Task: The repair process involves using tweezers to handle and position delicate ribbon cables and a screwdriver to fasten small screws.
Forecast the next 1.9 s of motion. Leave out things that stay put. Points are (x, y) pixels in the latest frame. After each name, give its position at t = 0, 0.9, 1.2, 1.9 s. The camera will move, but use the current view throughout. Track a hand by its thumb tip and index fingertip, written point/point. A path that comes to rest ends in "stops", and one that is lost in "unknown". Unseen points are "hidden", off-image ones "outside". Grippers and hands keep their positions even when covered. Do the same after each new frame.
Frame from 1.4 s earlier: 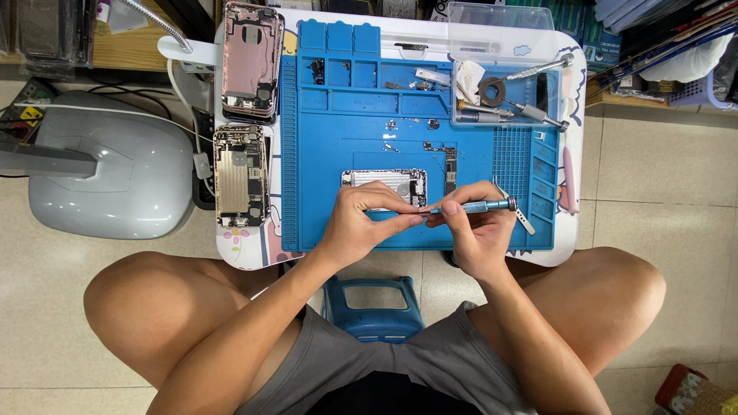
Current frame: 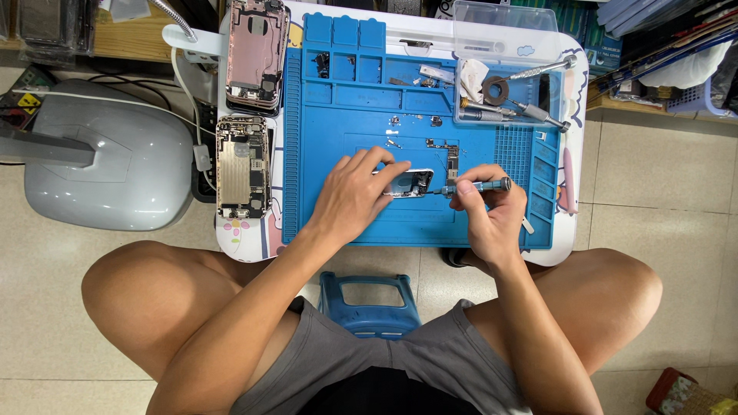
blue precision screwdriver: (475, 187) (435, 188) stops
left hand: (384, 195)/(405, 168) (388, 181)/(399, 178) stops
right hand: (461, 181)/(457, 184) (416, 179)/(423, 187) stops

